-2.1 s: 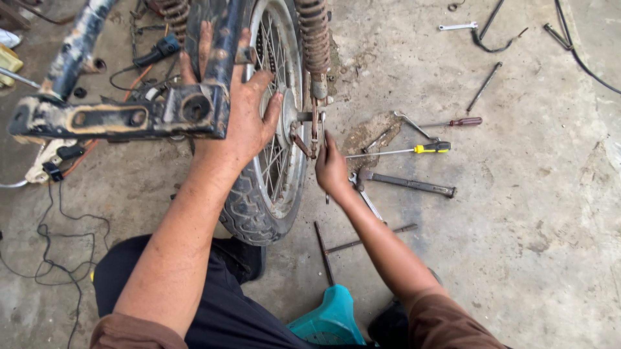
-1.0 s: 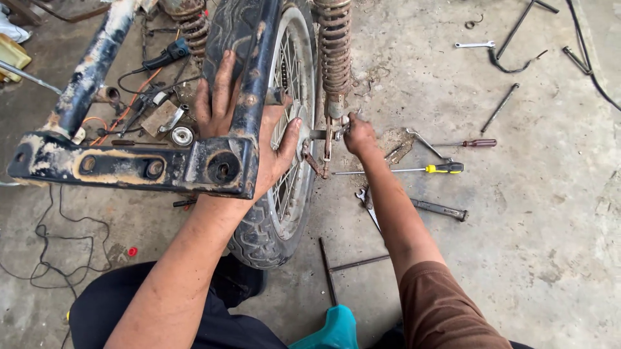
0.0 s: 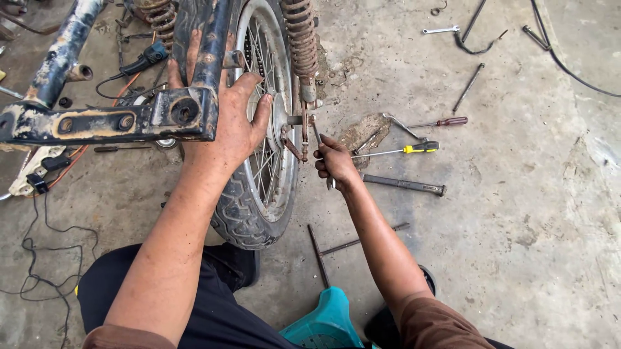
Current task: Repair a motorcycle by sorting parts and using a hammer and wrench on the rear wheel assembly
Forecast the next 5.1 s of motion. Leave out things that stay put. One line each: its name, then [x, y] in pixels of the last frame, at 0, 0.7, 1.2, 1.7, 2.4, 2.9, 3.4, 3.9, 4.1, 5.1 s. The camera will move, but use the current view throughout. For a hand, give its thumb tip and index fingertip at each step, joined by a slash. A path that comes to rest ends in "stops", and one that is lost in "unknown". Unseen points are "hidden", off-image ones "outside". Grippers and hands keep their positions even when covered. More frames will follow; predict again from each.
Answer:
large silver combination wrench: [322, 153] [318, 160] [326, 125] [330, 68] [331, 181] [329, 187] stops
right hand: [321, 145]/[315, 137] [314, 155]/[317, 137] [327, 131]/[325, 127] [338, 55]/[341, 49] [343, 167]/[339, 162] [311, 117]/[312, 125] [309, 116]/[312, 126] [309, 125]/[310, 120] [309, 117]/[312, 124] [314, 125]/[316, 118]

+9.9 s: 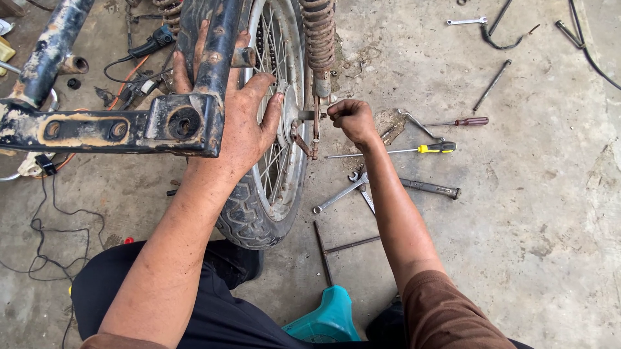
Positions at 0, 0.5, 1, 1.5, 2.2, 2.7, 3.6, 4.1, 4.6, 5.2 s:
small metal axle nut: [331, 113] hidden hidden hidden hidden hidden [352, 188] stops
left hand: [278, 98]/[273, 81] [278, 91]/[272, 75] [283, 93]/[278, 77] [284, 96]/[276, 82] [283, 93]/[274, 76] [283, 95]/[272, 81] [312, 121]/[304, 108] unknown
right hand: [331, 126]/[328, 113] [351, 182]/[357, 183] [320, 144]/[308, 149] [317, 145]/[309, 150] [313, 146]/[307, 149] [320, 155]/[304, 158] [392, 178]/[394, 174] unknown

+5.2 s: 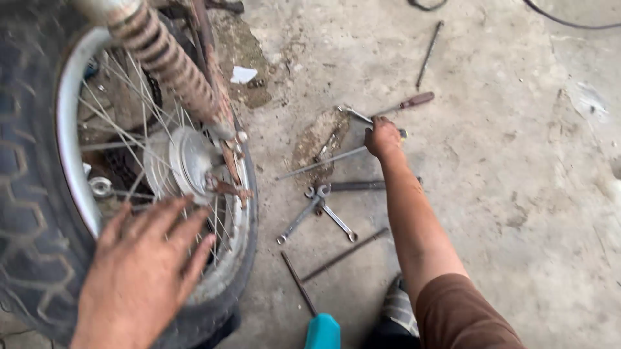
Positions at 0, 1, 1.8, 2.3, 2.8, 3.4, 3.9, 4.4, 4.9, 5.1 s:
silver offset ring wrench: [369, 120] [283, 207] [280, 205] [280, 207] [291, 204] [279, 217] [263, 223] [245, 230] [254, 232] [283, 211]
left hand: [212, 246]/[204, 208] [242, 222]/[229, 213] [243, 198]/[241, 190] [246, 195]/[244, 191] [246, 193]/[252, 188] [242, 192]/[253, 188] [245, 195]/[258, 190] [247, 189]/[258, 186] [244, 200]/[255, 194] [244, 201]/[245, 194]
right hand: [367, 129]/[372, 125] [284, 209]/[285, 215] [277, 205]/[282, 214] [272, 211]/[280, 220] [305, 195]/[281, 198] [315, 190]/[322, 213] [202, 269]/[239, 258] [247, 230]/[278, 243] [252, 229]/[272, 247] [300, 198]/[298, 196]

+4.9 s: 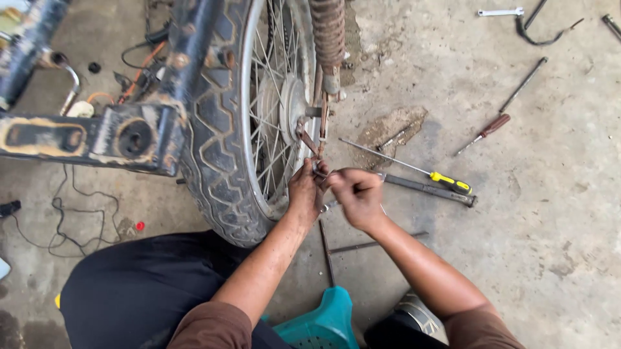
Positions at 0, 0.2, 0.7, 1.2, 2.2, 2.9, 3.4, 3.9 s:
silver offset ring wrench: [329, 176] [346, 174] [323, 178] [329, 177] [345, 176] [342, 181] [326, 173] [334, 174]
left hand: [308, 158]/[318, 157] [310, 158]/[311, 153] [314, 158]/[313, 146] [322, 157]/[323, 151] [314, 156]/[322, 155] stops
right hand: [328, 173]/[338, 195] [366, 168]/[364, 166] [320, 186]/[316, 185] [319, 178]/[316, 184] [350, 180]/[362, 196] [346, 184]/[357, 202] [329, 165]/[331, 184] [333, 176]/[354, 193]

